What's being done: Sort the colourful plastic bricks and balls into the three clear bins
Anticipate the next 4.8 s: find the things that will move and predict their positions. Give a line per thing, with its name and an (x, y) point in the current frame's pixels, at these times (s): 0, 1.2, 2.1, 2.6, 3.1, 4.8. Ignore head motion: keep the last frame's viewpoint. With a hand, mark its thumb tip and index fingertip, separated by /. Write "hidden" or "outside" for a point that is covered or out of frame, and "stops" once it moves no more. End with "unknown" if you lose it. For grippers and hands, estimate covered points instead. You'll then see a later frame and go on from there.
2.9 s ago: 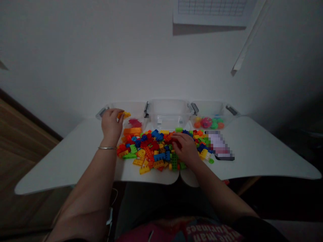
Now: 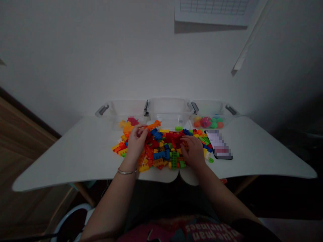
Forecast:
red wheeled brick: (172, 136) (172, 136) (177, 136) (178, 136) (176, 133) (137, 109)
left hand: (148, 129)/(147, 127) (130, 116)/(131, 116) (175, 142)/(181, 135) (175, 140)/(179, 134) (173, 138)/(172, 133) (135, 113)/(132, 108)

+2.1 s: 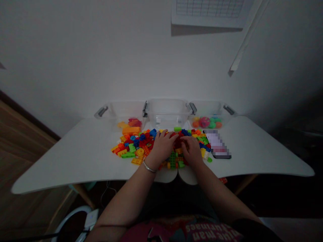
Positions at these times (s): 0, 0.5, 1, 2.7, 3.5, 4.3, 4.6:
red wheeled brick: (176, 136) (177, 136) (174, 134) (136, 110) (137, 122) stops
left hand: (174, 142)/(179, 135) (174, 140)/(177, 134) (171, 138)/(171, 133) (134, 115)/(131, 110) (154, 136)/(156, 133) (157, 140)/(157, 137) (157, 133)/(155, 131)

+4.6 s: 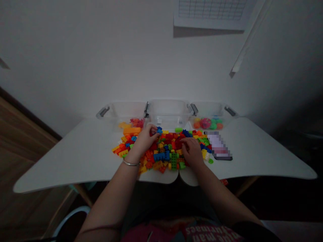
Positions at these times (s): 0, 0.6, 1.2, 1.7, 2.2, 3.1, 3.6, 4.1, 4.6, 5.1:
light blue wheeled brick: (157, 130) (134, 112) (134, 112) (134, 114) (126, 126) stops
dark blue wheeled brick: (140, 141) (140, 141) (140, 141) (140, 141) (140, 141) (136, 133) (128, 117) (137, 116) stops
left hand: (158, 134)/(157, 131) (127, 113)/(126, 110) (131, 114)/(131, 110) (132, 117)/(134, 115) (137, 145)/(138, 140) (131, 130)/(131, 129) (121, 113)/(121, 116) (126, 115)/(125, 113) (143, 134)/(143, 133) (145, 145)/(142, 143)

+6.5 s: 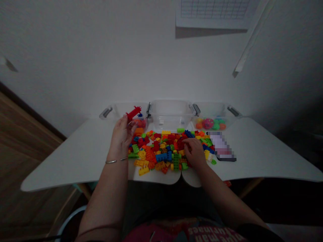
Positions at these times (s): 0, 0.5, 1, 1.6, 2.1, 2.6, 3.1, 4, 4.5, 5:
red wheeled brick: (133, 113) (135, 115) (135, 122) (135, 122) (135, 122) hidden hidden hidden hidden hidden
red wheeled brick: (156, 146) (156, 146) (156, 146) (156, 147) (155, 145) (132, 120) (133, 115) (132, 122) stops
left hand: (128, 113)/(127, 118) (134, 115)/(133, 118) (149, 138)/(149, 137) (153, 149)/(159, 146) (153, 145)/(157, 143) (132, 125)/(128, 121) (133, 119)/(129, 115) (132, 133)/(126, 131) (136, 133)/(126, 132) unknown

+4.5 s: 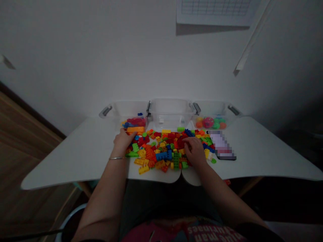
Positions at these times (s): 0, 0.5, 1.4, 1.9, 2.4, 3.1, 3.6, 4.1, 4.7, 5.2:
large orange plastic block: (136, 129) (137, 129) (139, 128) (148, 127) (162, 136) (177, 126) (181, 106) (177, 120) stops
right hand: (186, 144)/(182, 142) (186, 144)/(182, 143) (186, 144)/(182, 143) (185, 143)/(181, 139) (172, 138)/(170, 128) (182, 131)/(183, 122) (186, 108)/(186, 100) (180, 110)/(182, 114) (187, 120)/(184, 118) (189, 138)/(191, 133)

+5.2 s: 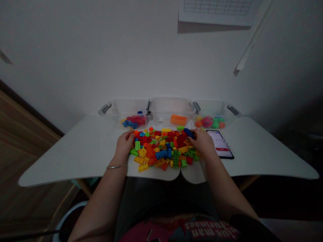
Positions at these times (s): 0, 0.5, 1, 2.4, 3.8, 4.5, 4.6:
dark blue wheeled brick: (189, 133) (188, 132) (182, 131) (129, 110) (131, 119) stops
left hand: (133, 135)/(134, 131) (133, 135)/(134, 132) (132, 133)/(131, 128) (123, 115)/(122, 116) (146, 138)/(147, 131) (152, 152)/(153, 143) (151, 151)/(153, 143)
right hand: (189, 137)/(190, 132) (191, 135)/(190, 131) (187, 131)/(189, 131) (188, 142)/(187, 138) (186, 146)/(183, 141) stops

